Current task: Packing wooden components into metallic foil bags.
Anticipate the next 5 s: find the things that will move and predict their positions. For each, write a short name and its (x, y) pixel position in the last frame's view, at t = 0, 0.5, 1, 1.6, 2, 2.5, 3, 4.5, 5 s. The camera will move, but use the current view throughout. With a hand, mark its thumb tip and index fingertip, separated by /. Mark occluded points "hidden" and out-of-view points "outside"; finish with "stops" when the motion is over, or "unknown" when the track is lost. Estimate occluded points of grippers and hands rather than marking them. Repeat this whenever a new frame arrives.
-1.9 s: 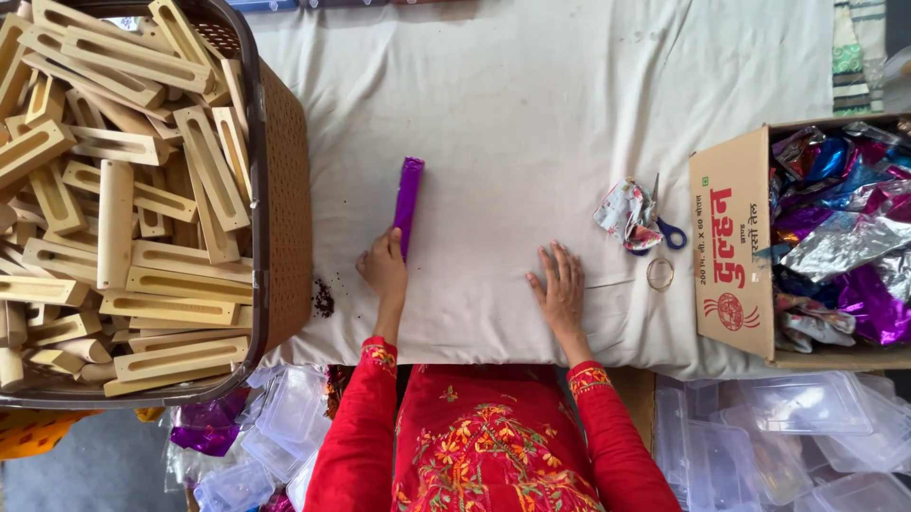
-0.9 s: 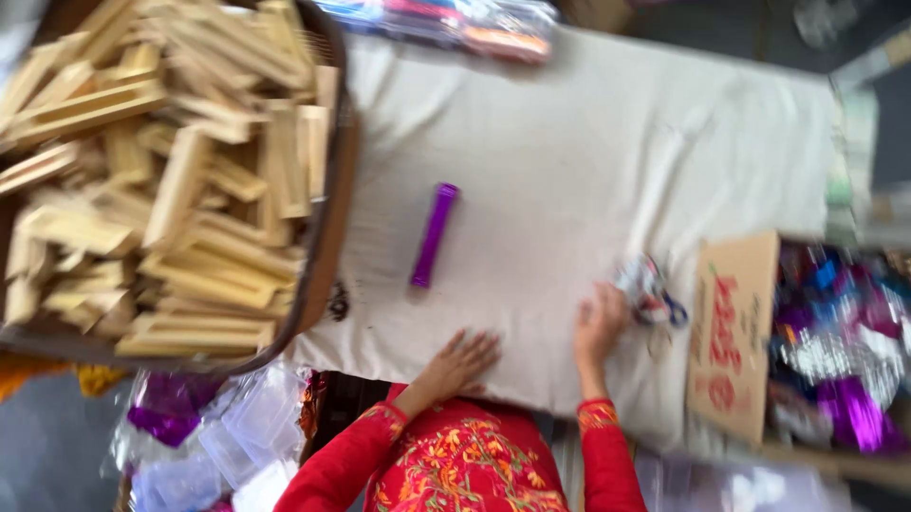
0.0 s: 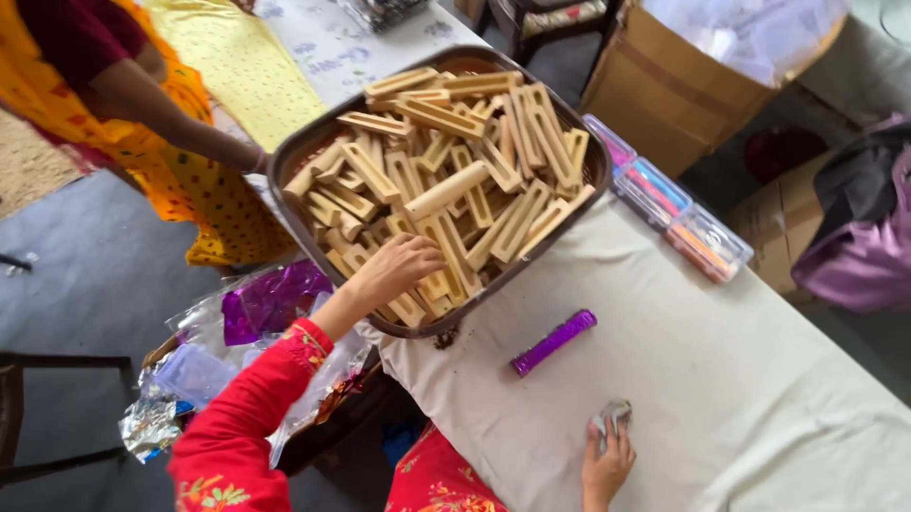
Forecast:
patterned cloth rag: (612, 421) (603, 463) (619, 502) (603, 493) (595, 450) (557, 434) (550, 430) (588, 450) (586, 439)
slotted wooden piece: hidden hidden (607, 436) (585, 443) (581, 449) (587, 450) (583, 452) (585, 450) (594, 448)
slotted wooden piece: hidden hidden (638, 446) (643, 417) stops
left hand: (424, 280)/(444, 259) (436, 277)/(482, 246) (606, 456)/(645, 423) (567, 417)/(586, 408) (556, 422)/(554, 428) (555, 421)/(553, 426) (553, 421)/(552, 429) (554, 437)/(555, 429) (562, 428)/(566, 420)
right hand: (593, 433)/(607, 423) (606, 474)/(614, 469) outside (612, 499)/(623, 497) (612, 469)/(624, 453) (581, 465)/(594, 435) (573, 465)/(578, 434) (600, 477)/(609, 445) (601, 466)/(613, 435)

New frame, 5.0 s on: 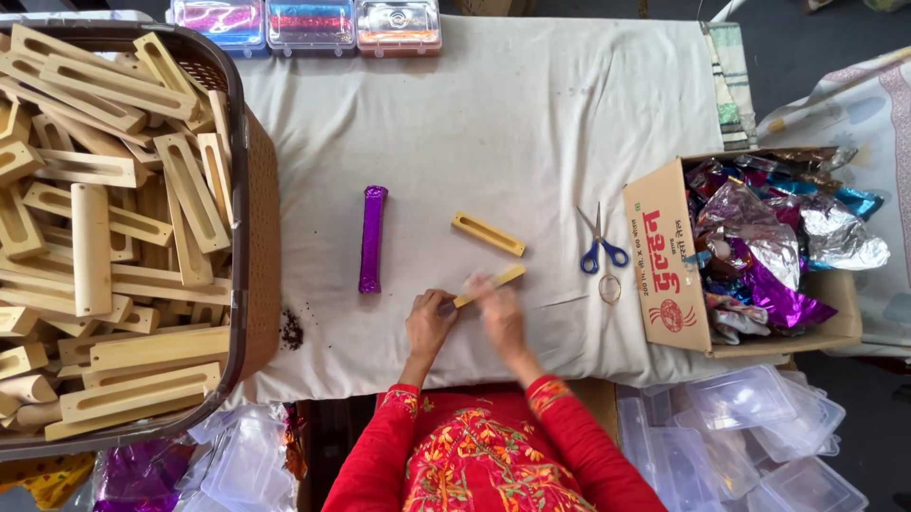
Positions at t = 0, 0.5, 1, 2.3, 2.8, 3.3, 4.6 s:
patterned cloth rag: (480, 284) (483, 290) (489, 281) (484, 293) (453, 297) (460, 290) (517, 276)
right hand: (496, 302)/(480, 277) (495, 311)/(480, 287) (505, 301)/(487, 273) (487, 300)/(479, 292) (469, 306)/(463, 288) (474, 307)/(463, 289) (519, 273)/(516, 259)

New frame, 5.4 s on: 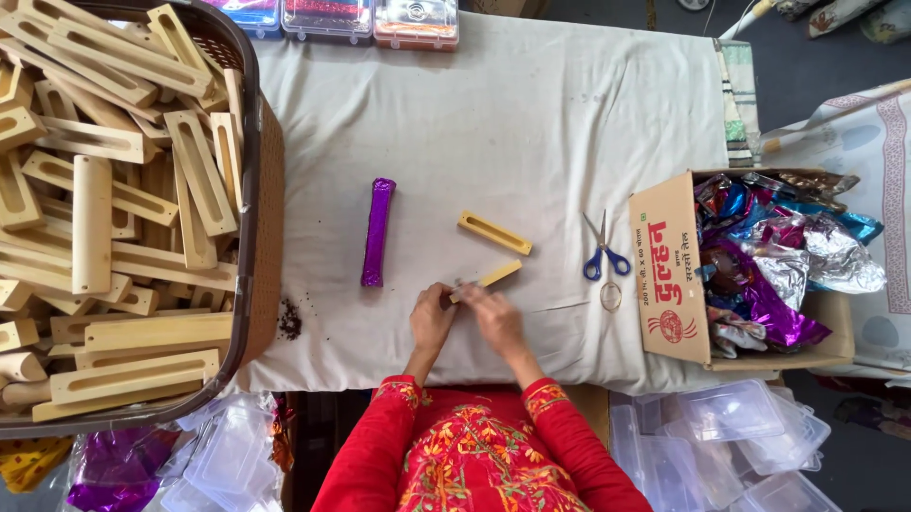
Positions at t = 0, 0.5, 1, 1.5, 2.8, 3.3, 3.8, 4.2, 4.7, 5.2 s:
patterned cloth rag: (465, 290) (477, 290) (487, 280) (512, 276) (464, 287) (459, 284) (453, 290) (518, 267) (512, 274) (508, 277)
right hand: (483, 303)/(467, 288) (487, 303)/(474, 284) (504, 304)/(483, 276) (508, 292)/(497, 278) (490, 309)/(469, 281) (490, 307)/(471, 278) (477, 313)/(454, 288) (520, 281)/(518, 252) (507, 306)/(495, 271) (506, 299)/(495, 275)

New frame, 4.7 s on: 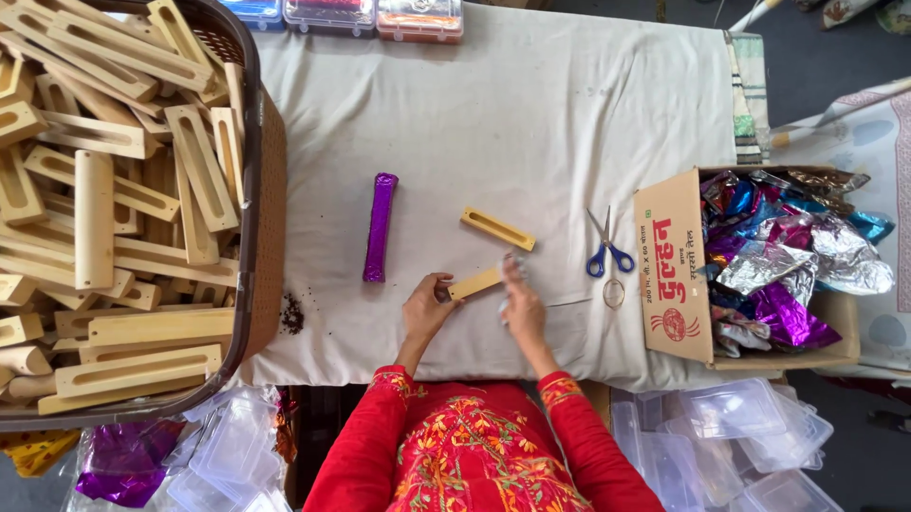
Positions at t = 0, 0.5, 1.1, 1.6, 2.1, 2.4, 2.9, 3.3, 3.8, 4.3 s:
patterned cloth rag: (512, 270) (509, 274) (519, 269) (506, 269) (516, 264) (509, 274) (494, 282) (474, 292) (469, 290) (480, 288)
left hand: (461, 303)/(449, 280) (461, 305)/(457, 282) (456, 298)/(449, 280) (451, 299)/(454, 282) (459, 298)/(459, 282) (458, 297)/(458, 280) (455, 301)/(443, 282) (454, 295)/(430, 270) (453, 302)/(446, 286) (459, 305)/(451, 289)
right hand: (507, 303)/(495, 268) (507, 295)/(495, 271) (524, 276)/(518, 248) (511, 286)/(504, 247) (521, 281)/(511, 250) (512, 277)/(508, 268) (498, 288)/(490, 281) (480, 294)/(478, 282) (491, 316)/(470, 285) (493, 314)/(479, 283)

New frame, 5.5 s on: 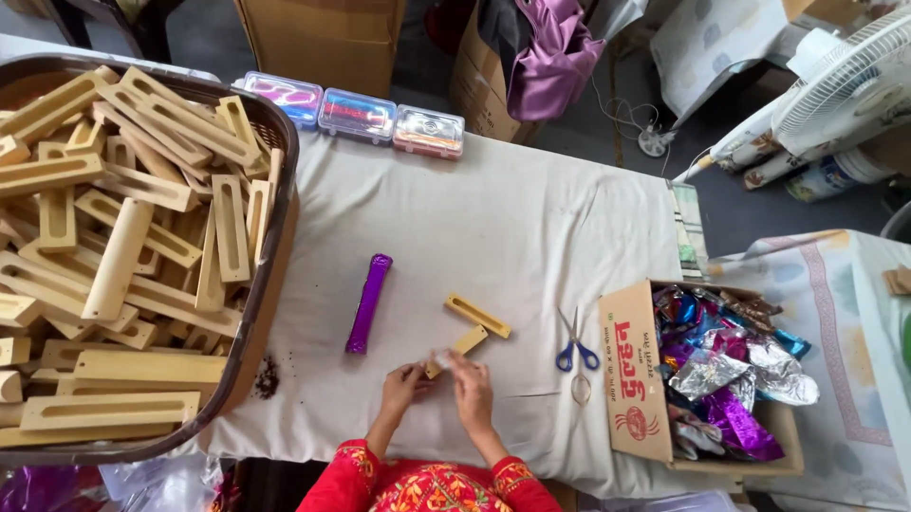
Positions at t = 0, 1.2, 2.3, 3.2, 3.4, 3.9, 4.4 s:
patterned cloth rag: (444, 360) (459, 337) (478, 338) (430, 363) (470, 340) (483, 349) (486, 349)
left hand: (422, 363)/(428, 369) (424, 361)/(429, 368) (422, 362)/(429, 357) (420, 362)/(429, 358) (432, 374)/(433, 361) (437, 388)/(435, 363) (437, 386)/(435, 361)
right hand: (460, 371)/(454, 351) (467, 356)/(455, 335) (474, 349)/(468, 339) (451, 371)/(437, 353) (483, 353)/(471, 330) (482, 359)/(474, 349) (491, 355)/(483, 342)

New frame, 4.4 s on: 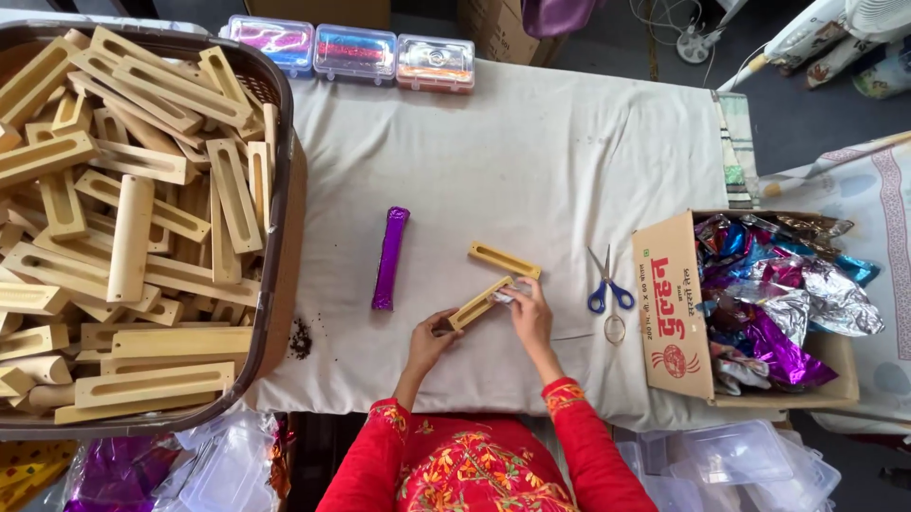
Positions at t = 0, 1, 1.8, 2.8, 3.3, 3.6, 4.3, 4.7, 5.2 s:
patterned cloth rag: (508, 294) (559, 341) (595, 343) (546, 324) (517, 294) (484, 313) (518, 290) (517, 297) (510, 290)
slotted wooden piece: (480, 303) (489, 308) (489, 308) (501, 295) (499, 303) (501, 300) (494, 302) (496, 302) (489, 306)
left hand: (461, 334)/(458, 310) (517, 277)/(516, 273) (52, 489)/(92, 448) (473, 322)/(474, 301) (464, 316)/(469, 311) (472, 329)/(470, 309) (469, 324)/(468, 307) (463, 319)/(465, 308) (459, 312)/(469, 330)
right hand: (514, 300)/(505, 287) (566, 337)/(564, 327) (595, 333)/(583, 325) (553, 324)/(560, 311) (516, 314)/(507, 292) (499, 325)/(487, 302) (519, 305)/(510, 283) (519, 312)/(510, 293) (513, 308)/(499, 287)

